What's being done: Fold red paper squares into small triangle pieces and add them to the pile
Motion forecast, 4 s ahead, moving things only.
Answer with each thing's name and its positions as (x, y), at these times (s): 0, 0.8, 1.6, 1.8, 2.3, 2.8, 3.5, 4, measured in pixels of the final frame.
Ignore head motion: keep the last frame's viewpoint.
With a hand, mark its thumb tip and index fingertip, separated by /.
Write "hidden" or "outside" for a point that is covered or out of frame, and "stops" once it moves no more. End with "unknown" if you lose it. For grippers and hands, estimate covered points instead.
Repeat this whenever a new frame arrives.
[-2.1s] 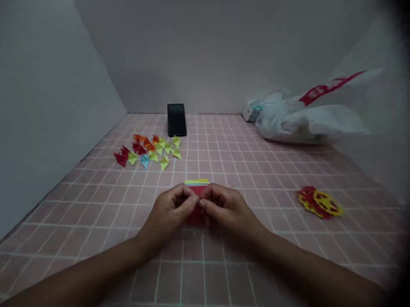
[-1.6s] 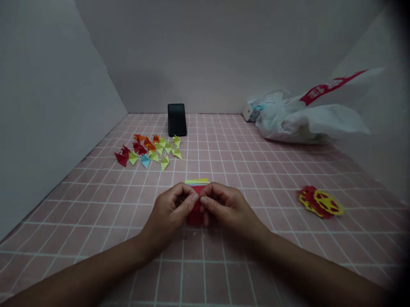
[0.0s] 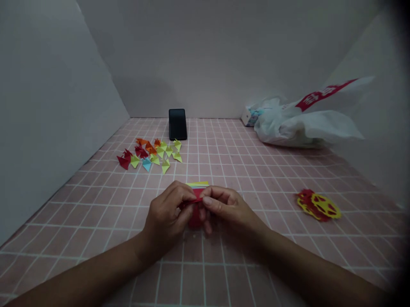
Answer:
left hand: (190, 200)/(197, 205) (188, 199)/(194, 206) (194, 201)/(199, 194) (195, 199)/(199, 191) (195, 199)/(198, 193) (191, 195)/(193, 195) (198, 199)/(197, 201) (194, 197)/(194, 194)
right hand: (202, 197)/(204, 208) (200, 204)/(202, 209) (203, 199)/(208, 203) (204, 199)/(210, 202) (206, 200)/(211, 202) (202, 200)/(203, 193) (203, 195)/(204, 200) (208, 193)/(210, 198)

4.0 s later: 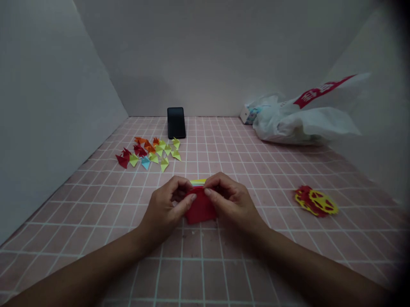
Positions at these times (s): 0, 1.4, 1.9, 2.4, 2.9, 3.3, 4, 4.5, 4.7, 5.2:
folded red paper piece: (199, 193) (199, 195) (200, 202) (201, 199) (201, 196) (200, 195) (197, 192) stops
left hand: (192, 194)/(192, 192) (198, 198)/(197, 192) (197, 200)/(195, 206) (196, 198)/(192, 208) (198, 197)/(191, 206) (198, 195)/(191, 202) (192, 193)/(190, 190) (191, 190)/(189, 187) (191, 192)/(190, 190) (191, 192)/(190, 192)
right hand: (206, 190)/(208, 194) (202, 194)/(207, 198) (200, 198)/(205, 203) (201, 194)/(205, 198) (205, 190)/(210, 197) (203, 185)/(204, 202) (203, 192)/(203, 195) (208, 191)/(205, 197) (207, 190)/(204, 198) (207, 192)/(205, 201)

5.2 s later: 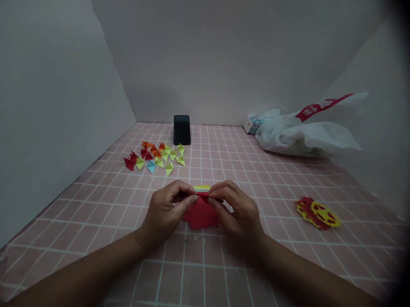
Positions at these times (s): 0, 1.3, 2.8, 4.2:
left hand: (196, 197)/(195, 197) (196, 195)/(192, 200) (201, 206)/(195, 208) (205, 204)/(199, 203)
right hand: (212, 197)/(210, 206) (210, 199)/(210, 209) (205, 205)/(208, 214) (211, 200)/(209, 203)

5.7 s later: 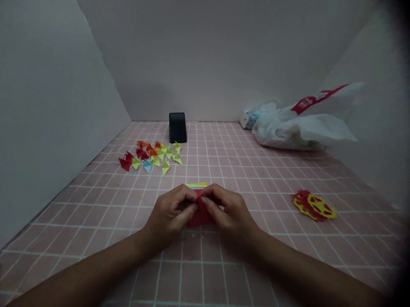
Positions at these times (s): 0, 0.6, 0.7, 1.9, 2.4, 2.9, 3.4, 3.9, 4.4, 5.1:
folded red paper piece: (199, 201) (196, 200) (197, 200) (197, 203) (198, 202) (201, 201) (201, 202) (199, 201) (198, 201) (200, 192)
left hand: (194, 205)/(199, 207) (191, 202)/(197, 204) (191, 202)/(197, 205) (194, 203)/(199, 204) (198, 205)/(198, 206) (200, 204)/(198, 204) (198, 203)/(197, 202) (192, 198)/(195, 201) (192, 197)/(196, 201) (187, 193)/(192, 195)
right hand: (204, 200)/(200, 206) (202, 202)/(192, 201) (202, 201)/(193, 202) (196, 208)/(193, 202) (204, 199)/(197, 203) (208, 196)/(207, 205) (207, 198)/(207, 202) (201, 200)/(200, 206) (202, 201)/(201, 208) (206, 195)/(207, 200)

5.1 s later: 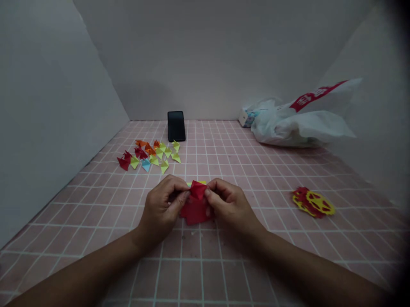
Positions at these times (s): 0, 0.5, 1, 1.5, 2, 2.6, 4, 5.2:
folded red paper piece: (198, 190) (198, 195) (197, 197) (198, 198) (196, 201) (198, 201) stops
left hand: (186, 191)/(190, 194) (189, 197)/(195, 201) (189, 194)/(191, 194) (194, 197)/(195, 196) (198, 200)/(194, 199) (197, 197)/(194, 196) (194, 194)/(192, 197) (197, 198)/(194, 197)
right hand: (204, 193)/(206, 199) (201, 194)/(206, 200) (199, 203)/(201, 209) (195, 203)/(201, 215) (198, 208)/(202, 218) (197, 192)/(199, 206) (196, 197)/(201, 205) (195, 199)/(200, 206)

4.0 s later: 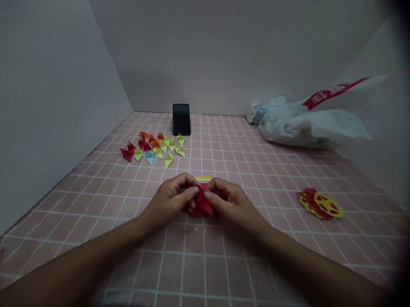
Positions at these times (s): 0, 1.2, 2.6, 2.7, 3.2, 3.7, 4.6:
folded red paper piece: (202, 199) (205, 199) (202, 195) (201, 194) (203, 190) (206, 191) (206, 193)
left hand: (201, 189)/(198, 192) (204, 193)/(200, 192) (201, 192)/(199, 190) (202, 192)/(199, 190) (201, 192)/(199, 191) (204, 195)/(203, 193) (205, 196)/(202, 192)

